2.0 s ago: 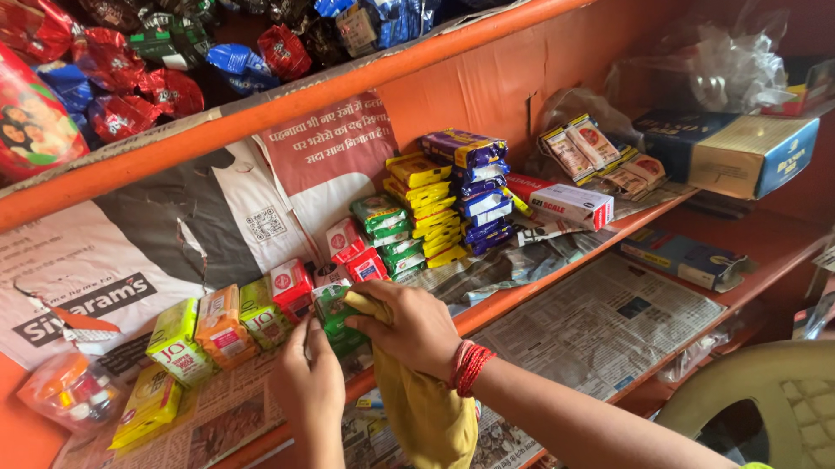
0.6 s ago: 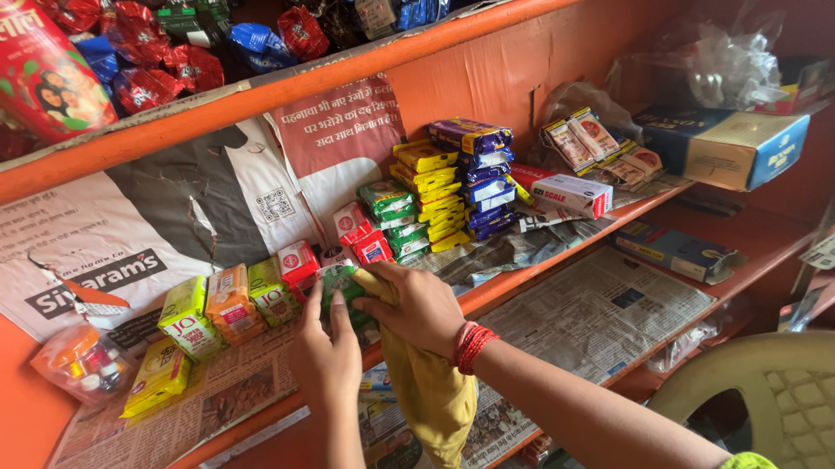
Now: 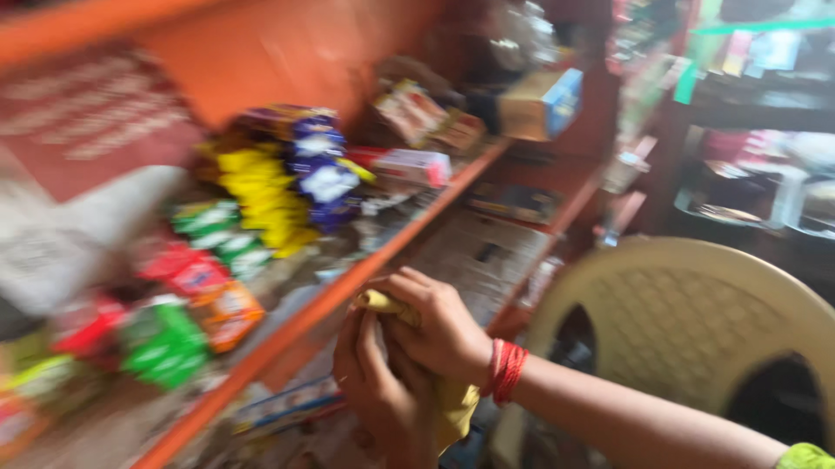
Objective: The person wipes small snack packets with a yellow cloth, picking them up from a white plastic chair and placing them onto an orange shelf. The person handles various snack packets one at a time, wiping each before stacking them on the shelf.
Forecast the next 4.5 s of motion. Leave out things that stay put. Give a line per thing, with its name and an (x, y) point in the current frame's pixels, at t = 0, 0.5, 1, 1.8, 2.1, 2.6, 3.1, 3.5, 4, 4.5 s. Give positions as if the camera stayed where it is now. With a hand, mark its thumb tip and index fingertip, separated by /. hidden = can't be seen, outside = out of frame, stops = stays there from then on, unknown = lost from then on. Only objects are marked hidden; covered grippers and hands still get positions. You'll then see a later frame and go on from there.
yellow cloth: (450, 404) (625, 375) (628, 406) (630, 403) (630, 382) (612, 373) (575, 386) (565, 393) (530, 394) (521, 382)
blue Rin packet: hidden hidden hidden hidden (604, 354) (571, 321) (515, 295) (472, 288) (407, 319) (411, 318)
left hand: (390, 331)/(365, 305) (591, 346)/(584, 320) (606, 388)/(598, 378) (602, 392)/(594, 386) (612, 368)/(591, 346) (568, 325)/(575, 326) (512, 308)/(508, 296) (468, 291)/(478, 267) (375, 336)/(420, 294) (358, 328)/(400, 280)
right hand: (386, 321)/(364, 291) (597, 331)/(589, 307) (616, 383)/(616, 370) (614, 374)/(615, 365) (617, 352)/(617, 348) (586, 324)/(586, 312) (535, 329)/(524, 297) (503, 305)/(486, 268) (474, 339)/(475, 309) (461, 294)/(460, 263)

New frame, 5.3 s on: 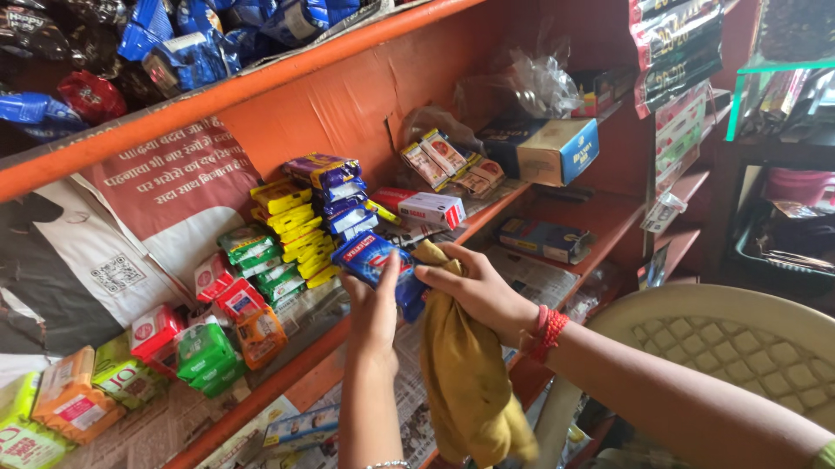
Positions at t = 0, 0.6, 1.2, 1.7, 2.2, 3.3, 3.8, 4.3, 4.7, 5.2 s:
yellow cloth: (466, 371) (422, 275) (400, 254) (408, 270) (418, 282) (428, 300) (423, 289) (420, 289) (414, 291) (418, 282)
blue Rin packet: (372, 258) (327, 156) (291, 119) (283, 110) (378, 160) stops
blue Rin packet: (410, 294) (361, 228) (317, 167) (308, 165) (332, 166) hidden (317, 175) (321, 181) (299, 188) (310, 196)
dark purple packet: (321, 168) (321, 168) (321, 168) (321, 168) (321, 168) (321, 168) (321, 168) (321, 168) (321, 168) (363, 174)
left hand: (392, 253)/(364, 250) (399, 203)/(316, 182) (333, 161)/(329, 166) (329, 178)/(304, 164) (360, 227)/(332, 215) (358, 229)/(326, 221) (355, 234)/(325, 220) (352, 235)/(325, 223) (347, 235)/(315, 226) (345, 232)/(318, 228)
right hand: (420, 269)/(416, 255) (393, 180)/(388, 179) (336, 139)/(346, 143) (339, 159)/(352, 169) (368, 216)/(376, 209) (374, 191)/(387, 193) (327, 193)/(338, 172) (343, 181)/(340, 177) (324, 194)/(328, 179) (384, 161)/(384, 159)

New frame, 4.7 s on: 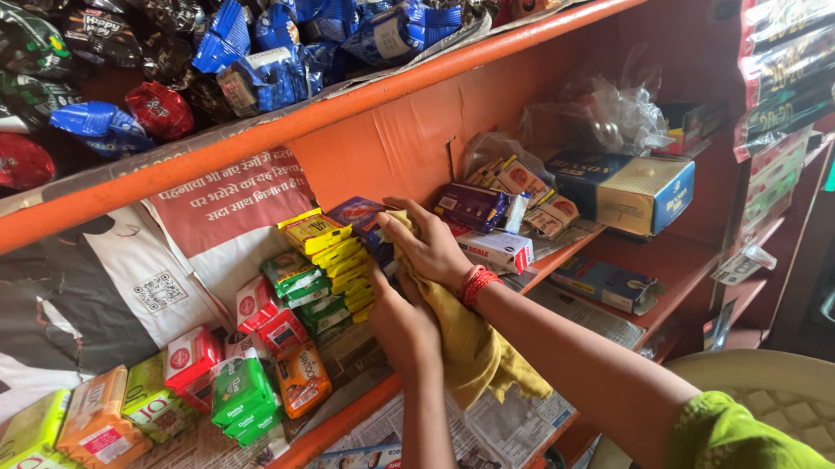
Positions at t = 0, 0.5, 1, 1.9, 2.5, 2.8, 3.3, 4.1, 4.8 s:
yellow cloth: (472, 336) (474, 324) (483, 332) (460, 336) (463, 347) (470, 363) (475, 375) (511, 391) (500, 365)
blue Rin packet: (359, 212) (371, 224) stops
dark purple packet: (471, 205) (462, 205) (454, 206) (346, 202) (349, 203) (357, 205) stops
left hand: (405, 267)/(369, 253) (403, 264)/(371, 256) (407, 267)/(372, 263) (410, 273)/(371, 257) (411, 274)/(376, 254) (403, 275)/(362, 251) (395, 273)/(371, 275) (421, 277)/(402, 276) (435, 290)/(417, 288)
right hand: (383, 220)/(385, 202) (448, 187)/(448, 185) (457, 239)/(485, 197) (347, 222)/(383, 206) (340, 240)/(388, 188) (375, 260)/(423, 196) (415, 282)/(429, 277) (457, 293)/(466, 265) (441, 261)/(431, 230)

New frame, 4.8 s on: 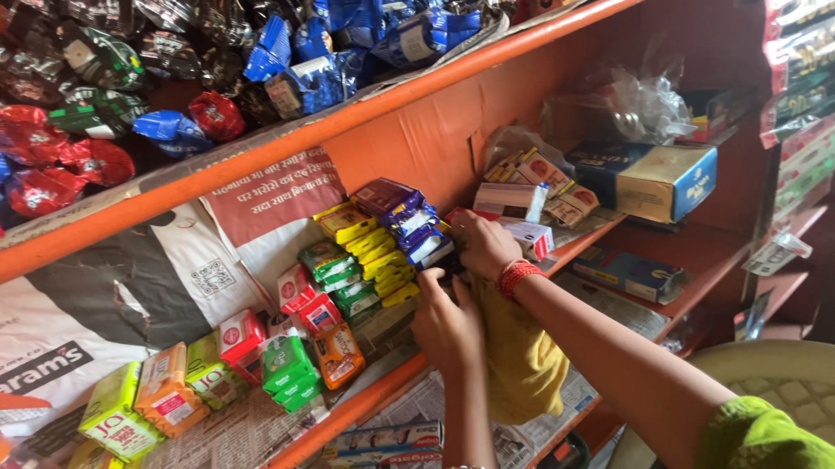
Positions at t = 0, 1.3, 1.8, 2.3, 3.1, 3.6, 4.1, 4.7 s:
yellow cloth: (519, 349) (457, 368) (453, 379) (459, 387) outside outside outside outside
yellow packet: (446, 228) (321, 210) (334, 212) stops
left hand: (456, 277)/(439, 275) (332, 223)/(341, 227) (339, 211)/(353, 229) (380, 266)/(380, 281) (561, 374)/(556, 367) (706, 455)/(703, 451) outside outside/(751, 467)
right hand: (463, 251)/(453, 222) (399, 260)/(418, 276) (389, 267)/(413, 272) (392, 270)/(408, 269) (568, 368)/(566, 358) (712, 453)/(709, 448) outside outside

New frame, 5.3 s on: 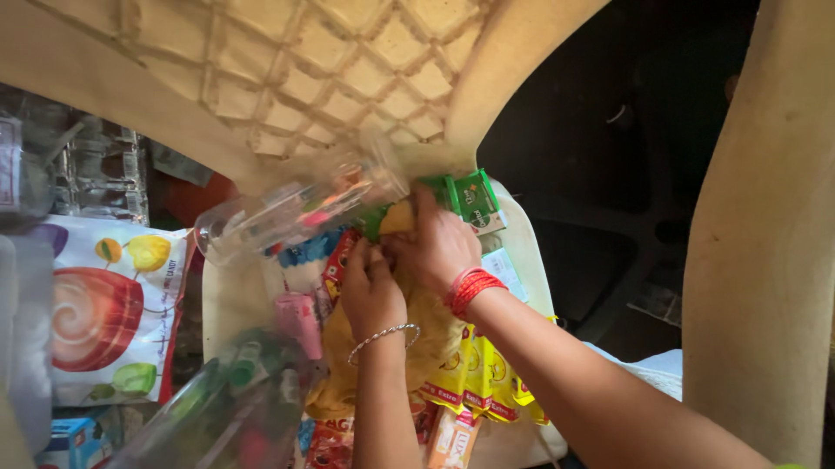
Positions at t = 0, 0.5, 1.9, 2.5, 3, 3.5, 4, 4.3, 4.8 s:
small green and white packet: (389, 215) (366, 259) outside hidden hidden hidden hidden hidden hidden
left hand: (374, 248)/(365, 234) (385, 248)/(361, 248) outside unknown
right hand: (383, 240)/(412, 191) (405, 334)/(408, 273) unknown

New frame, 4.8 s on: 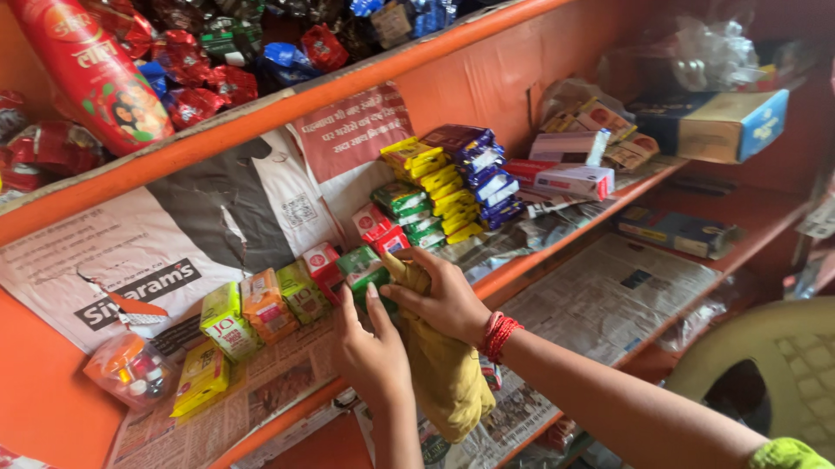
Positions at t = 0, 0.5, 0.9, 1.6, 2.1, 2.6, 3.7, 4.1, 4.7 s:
yellow cloth: (444, 365) (547, 385) (703, 369) (781, 411) (783, 467) outside (718, 331) (720, 372) (633, 352)
small green and white packet: outside outside outside outside (756, 435) (727, 464) (613, 316) (579, 278) (504, 252)
left hand: (373, 292)/(349, 287) (495, 305)/(476, 277) (668, 311)/(651, 279) (794, 437)/(792, 410) (776, 422)/(775, 400) (753, 419)/(747, 423) (640, 294)/(674, 284) (589, 267)/(620, 243) (502, 253)/(531, 228)
right hand: (386, 294)/(394, 257) (481, 291)/(479, 255) (652, 304)/(651, 264) (794, 426)/(804, 406) (790, 419)/(818, 425) (778, 434)/(772, 433) (700, 317)/(688, 280) (655, 284)/(635, 249) (590, 297)/(560, 266)

